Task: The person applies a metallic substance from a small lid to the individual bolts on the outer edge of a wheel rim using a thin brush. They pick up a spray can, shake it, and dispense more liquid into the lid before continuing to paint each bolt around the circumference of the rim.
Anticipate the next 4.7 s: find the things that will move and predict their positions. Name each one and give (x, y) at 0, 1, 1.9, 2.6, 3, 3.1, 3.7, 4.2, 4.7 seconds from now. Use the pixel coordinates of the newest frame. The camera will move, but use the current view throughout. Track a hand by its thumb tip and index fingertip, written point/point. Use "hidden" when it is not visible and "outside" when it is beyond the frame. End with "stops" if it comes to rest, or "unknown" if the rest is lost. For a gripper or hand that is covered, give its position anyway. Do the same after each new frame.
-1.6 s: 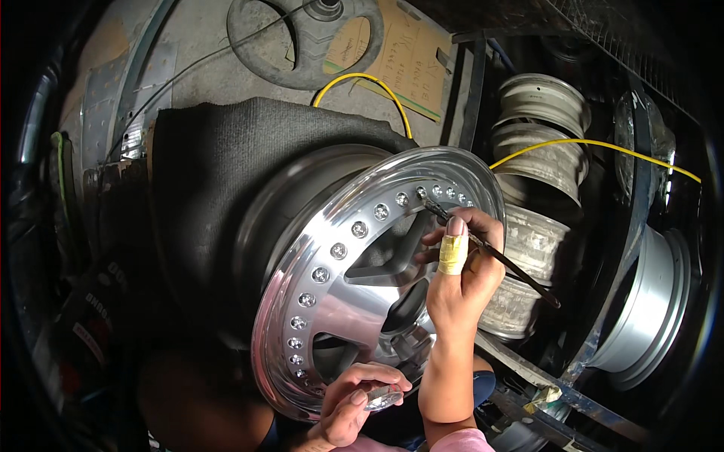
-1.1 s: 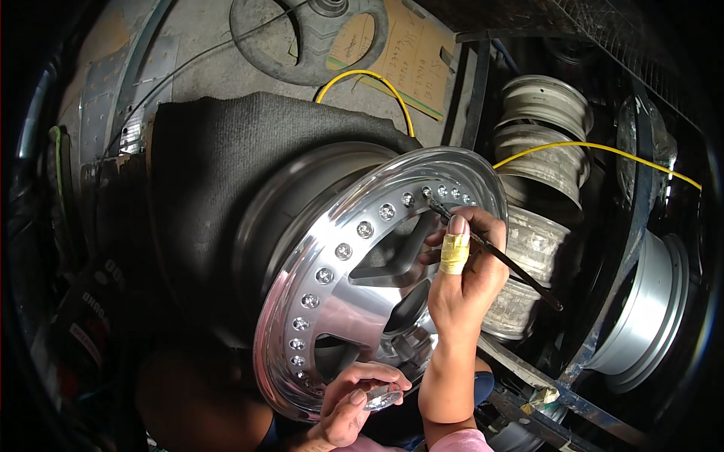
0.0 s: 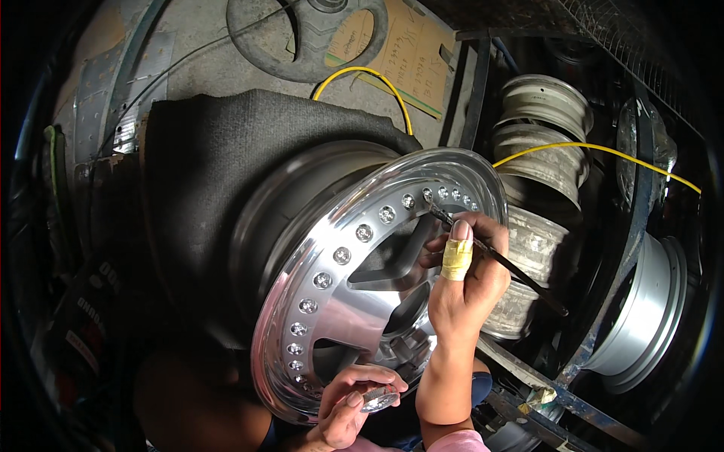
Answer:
thin paint brush: (496, 255) (501, 252) (504, 249) (499, 242) (499, 242) (505, 248) (551, 327) (551, 336) (560, 365)
small round lid of metallic paint: (379, 400) (378, 400) (372, 398) (371, 399) (370, 399) (371, 399) (382, 400) (354, 400) outside
right hand: (455, 228)/(457, 226) (462, 229)/(463, 223) (480, 228)/(472, 223) (470, 219)/(459, 220) (473, 221)/(464, 220) (483, 230)/(474, 225) (545, 316)/(541, 309) (544, 334)/(538, 322) (559, 363)/(556, 351)

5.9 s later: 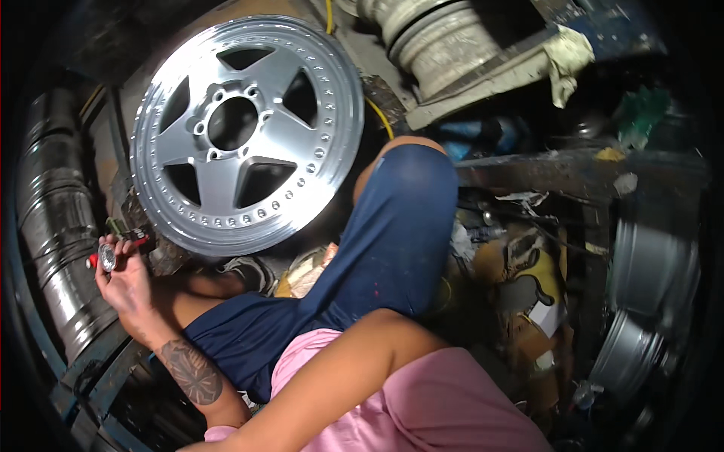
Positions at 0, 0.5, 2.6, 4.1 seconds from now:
small round lid of metallic paint: (107, 258) (107, 270) (116, 251) (368, 183)
left hand: (101, 257)/(102, 237) (100, 271)/(102, 250) (115, 249)/(117, 224) (296, 217)/(302, 191)
right hand: outside outside outside (359, 203)/(376, 164)

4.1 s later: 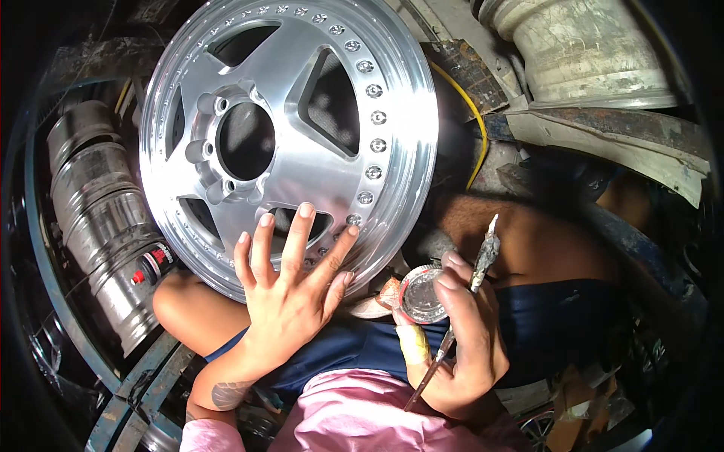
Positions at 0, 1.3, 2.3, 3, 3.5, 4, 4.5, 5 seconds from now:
thin paint brush: (456, 322) (503, 376) (466, 367) (547, 376) (517, 392) (512, 391) (517, 371) (542, 376)
small round lid of metallic paint: (424, 295) (473, 318) (407, 292) (526, 308) (484, 327) (477, 324) (481, 306) (510, 308)
left hand: (337, 272)/(346, 240) (200, 351)/(195, 342) (171, 314)/(172, 311) (387, 257)/(369, 211) (378, 255)/(362, 211) (354, 262)/(338, 225) (383, 255)/(373, 213) (249, 316)/(244, 312)
right hand: (408, 311)/(441, 275) (456, 325)/(542, 297) (393, 300)/(463, 238) (489, 316)/(609, 271) (450, 335)/(578, 298) (448, 327)/(573, 297) (458, 309)/(564, 282) (470, 318)/(594, 270)

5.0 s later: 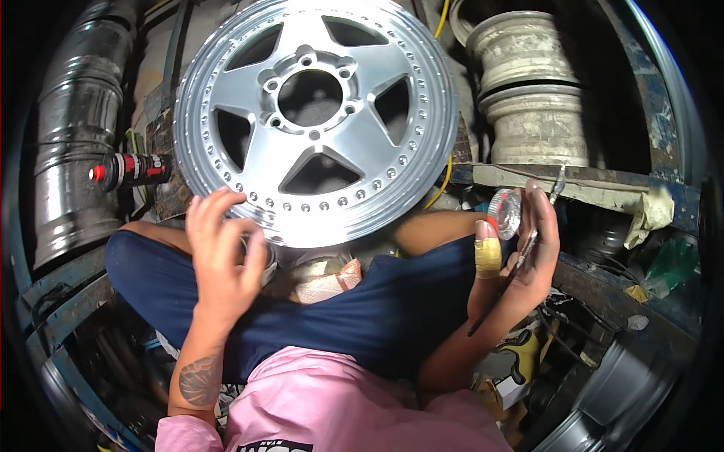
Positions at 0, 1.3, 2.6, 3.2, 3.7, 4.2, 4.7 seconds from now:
thin paint brush: (524, 253) (477, 232) hidden hidden hidden hidden hidden
small round lid of metallic paint: (505, 214) (465, 196) hidden hidden hidden hidden hidden
left hand: (252, 237)/(249, 230) (197, 228)/(168, 196) (289, 290)/(297, 285) (278, 288)/(282, 263) (192, 260)/(200, 251) (150, 136)/(153, 131) (138, 179)/(143, 175)
right hand: (482, 225)/(539, 192) (450, 208)/(486, 175) (389, 282)/(395, 274) (407, 247)/(415, 230) (390, 254)/(398, 240) (407, 206)/(415, 199) (418, 278)/(419, 280)

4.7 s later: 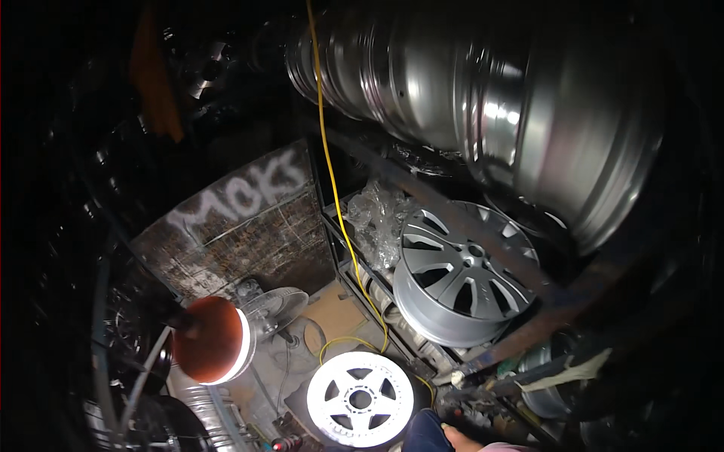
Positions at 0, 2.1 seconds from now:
left hand: (312, 443)/(309, 442) outside

